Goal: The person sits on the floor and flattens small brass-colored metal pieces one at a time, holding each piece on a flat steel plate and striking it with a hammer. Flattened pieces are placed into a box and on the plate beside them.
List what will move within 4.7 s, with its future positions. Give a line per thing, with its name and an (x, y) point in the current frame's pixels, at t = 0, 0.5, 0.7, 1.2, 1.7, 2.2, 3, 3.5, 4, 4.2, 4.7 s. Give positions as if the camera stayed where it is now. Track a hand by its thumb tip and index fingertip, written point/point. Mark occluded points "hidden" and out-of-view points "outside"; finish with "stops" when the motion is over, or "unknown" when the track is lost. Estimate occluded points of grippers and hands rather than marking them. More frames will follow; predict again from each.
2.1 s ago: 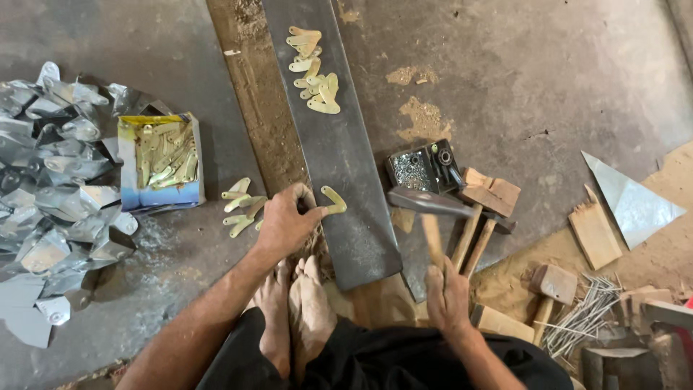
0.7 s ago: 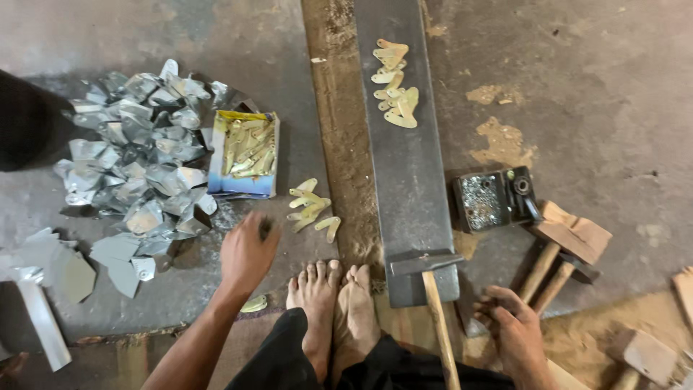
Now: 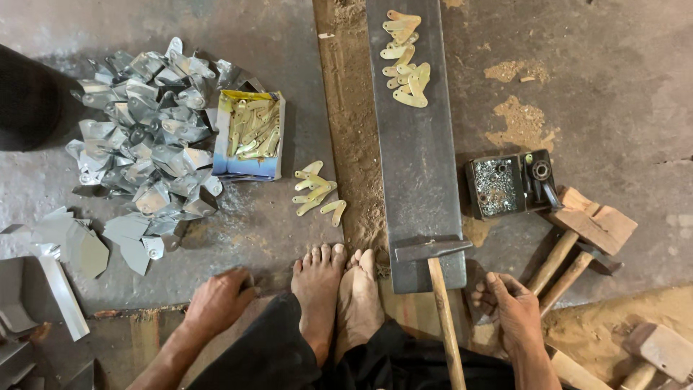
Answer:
steel hammer with wooden handle: (442, 298) (442, 298) (442, 298) (442, 298) (441, 318) (447, 292) (467, 297) (478, 292) (472, 298) stops
curved brass strip: hidden (244, 266) (244, 266) (244, 266) (244, 266) (244, 266) (244, 266) (244, 266) (244, 266) (280, 256) (384, 227)
left hand: (255, 290)/(246, 286) (244, 253)/(228, 259) (298, 230)/(283, 229) (370, 202)/(372, 198) (372, 211)/(371, 206) (372, 211)/(366, 208) (382, 204)/(366, 196) (238, 270)/(244, 244) (233, 261)/(251, 250) (238, 268)/(250, 254) (374, 229)/(375, 226)
right hand: (488, 270)/(484, 270) (494, 265)/(492, 258) (421, 229)/(422, 224) (454, 243)/(459, 241) (427, 351)/(452, 360) (453, 333)/(456, 328) (465, 336)/(476, 335) (475, 331)/(485, 324) (469, 338)/(480, 340) stops

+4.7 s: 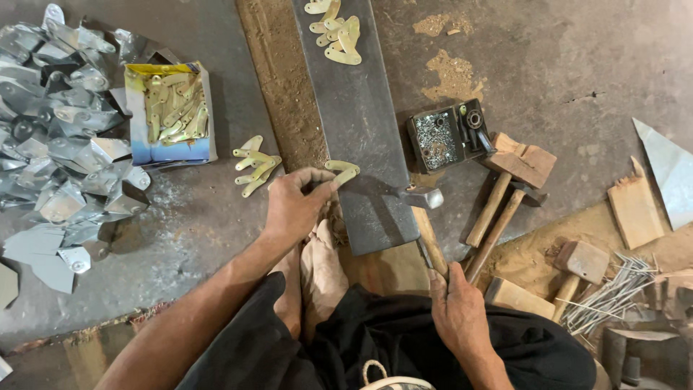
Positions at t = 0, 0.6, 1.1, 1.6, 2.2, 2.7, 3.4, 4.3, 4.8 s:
steel hammer with wooden handle: (432, 243) (433, 241) (418, 222) (397, 210) (407, 219) (412, 185) (415, 217) (415, 158) (421, 219)
curved brass strip: (342, 165) (342, 165) (342, 164) (339, 162) (339, 160) (339, 160) (341, 160) (342, 160) (332, 150)
curved brass strip: (343, 178) (348, 173) (346, 172) (341, 172) (342, 170) (341, 169) (342, 170) (342, 172) (335, 160)
left hand: (333, 184)/(334, 182) (340, 179)/(337, 177) (338, 176)/(324, 174) (336, 175)/(323, 174) (333, 175)/(323, 176) (333, 173)/(320, 174) stops
right hand: (433, 274)/(443, 274) (436, 275)/(444, 273) (424, 253)/(432, 251) (409, 246)/(424, 244) (423, 241)/(415, 270) (418, 213)/(418, 232) (426, 238)/(441, 234) (432, 197)/(456, 213) (428, 232)/(444, 230)

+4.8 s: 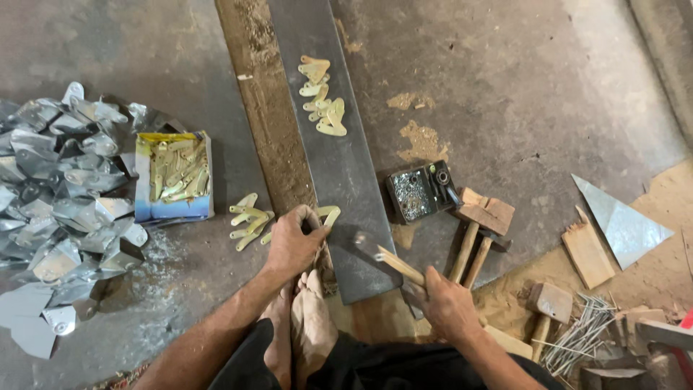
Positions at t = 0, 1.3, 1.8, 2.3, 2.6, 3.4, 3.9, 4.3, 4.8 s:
steel hammer with wooden handle: (407, 271) (389, 289) (389, 289) (389, 289) (389, 289) (382, 284) (416, 286) (406, 275) (430, 302)
left hand: (328, 228)/(313, 231) (211, 262)/(193, 260) (287, 287)/(286, 266) outside outside (164, 172)/(159, 171) (333, 225)/(326, 217) stops
right hand: (413, 283)/(427, 279) (441, 286)/(433, 275) (426, 279)/(416, 271) (417, 280)/(416, 276) (416, 283)/(418, 282) (385, 309)/(387, 308) (428, 312)/(433, 314) (412, 303)/(422, 304) (415, 306)/(420, 303)

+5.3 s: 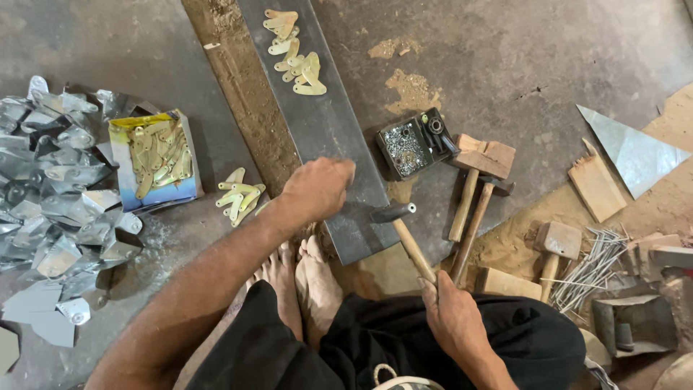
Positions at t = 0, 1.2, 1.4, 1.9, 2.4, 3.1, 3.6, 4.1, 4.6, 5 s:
steel hammer with wooden handle: (415, 252) (410, 191) (419, 231) (402, 204) (408, 230) (410, 235) (425, 236) (399, 218) (415, 223) (411, 261)
curved brass strip: hidden (332, 172) (332, 171) (334, 166) (315, 140) stops
left hand: (339, 188)/(345, 180) (331, 164)/(303, 154) (329, 166)/(304, 158) (329, 158)/(294, 141) (183, 144)/(174, 149) (223, 165)/(215, 153) (315, 207)/(326, 188) (314, 205)/(328, 183) (321, 196)/(330, 181) (340, 190)/(341, 181)
right hand: (425, 286)/(437, 290) (417, 227)/(432, 229) (403, 234)/(418, 235) (412, 240)/(424, 226) (407, 239)/(414, 231) (419, 266)/(420, 262) (416, 256)/(424, 252) (414, 250)/(425, 247) (424, 261)/(437, 263) (421, 298)/(435, 297)

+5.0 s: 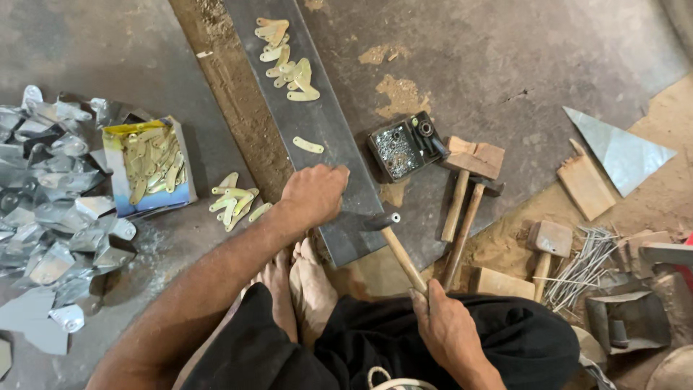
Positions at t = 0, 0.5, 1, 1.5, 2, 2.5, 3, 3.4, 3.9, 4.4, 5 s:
steel hammer with wooden handle: (404, 260) (427, 249) (386, 231) (396, 283) (396, 283) (396, 283) (396, 283) (404, 284) (385, 240) (402, 260) (405, 266)
curved brass strip: (307, 145) (307, 145) (307, 145) (307, 145) (307, 145) (307, 145) (307, 145) (307, 145) (307, 145) (307, 145) (319, 188)
curved brass strip: (331, 188) (332, 190) (330, 189) (298, 208) (277, 194) (274, 170) (305, 190) (306, 193) (307, 194) (316, 184) (316, 184)
left hand: (333, 192)/(334, 183) (323, 187)/(310, 188) (321, 188)/(291, 177) (279, 204)/(288, 203) (272, 205)/(273, 190) (281, 176)/(280, 174) (302, 190)/(298, 186) (304, 190)/(298, 189) (305, 194)/(300, 192) (303, 154)/(293, 151) (309, 180)/(310, 179)
right hand: (415, 297)/(429, 296) (414, 269)/(422, 259) (404, 259)/(411, 253) (433, 263)/(425, 255) (338, 198)/(338, 195) (312, 188)/(316, 183) (390, 282)/(402, 265) (399, 312)/(416, 301) (393, 264)/(396, 257) (410, 283)/(409, 297) (411, 290)/(412, 299)

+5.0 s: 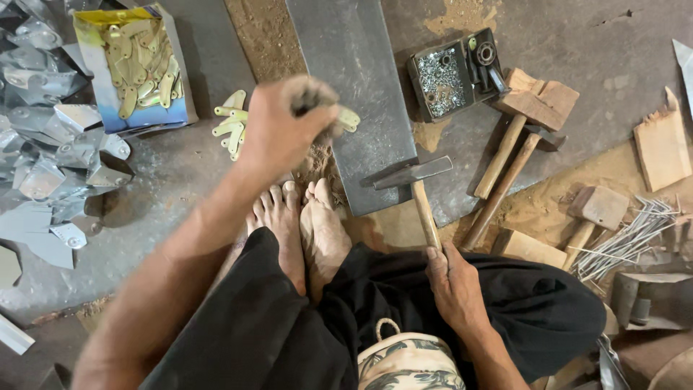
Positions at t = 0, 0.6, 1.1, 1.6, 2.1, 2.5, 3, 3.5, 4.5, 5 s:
steel hammer with wooden handle: (429, 222) (428, 223) (429, 214) (403, 170) (405, 177) (435, 166) (459, 108) (421, 181) (427, 180) (418, 134)
curved brass strip: (342, 122) (340, 129) (339, 128) (340, 127) (340, 127) (340, 129) (339, 131) (341, 130) (326, 116) (333, 116)
curved brass strip: (348, 114) (348, 114) (348, 114) (333, 115) (333, 114) (335, 113) (335, 114) (339, 112) (310, 101) (323, 96)
left hand: (331, 111)/(332, 110) (330, 130)/(324, 131) (331, 128)/(320, 131) (330, 127)/(314, 130) (332, 128)/(317, 133) (326, 131)/(315, 131) (326, 130)/(314, 135) (330, 131)/(316, 135) (326, 131)/(315, 136) (327, 129)/(305, 124)
right hand: (432, 251)/(431, 258) (431, 251)/(428, 258) (433, 245)/(442, 243) (411, 204)/(424, 183) (411, 206)/(419, 185) (443, 198)/(447, 199) (449, 154)/(452, 164) (424, 193)/(438, 187) (425, 192)/(444, 190) (416, 162)/(435, 145)

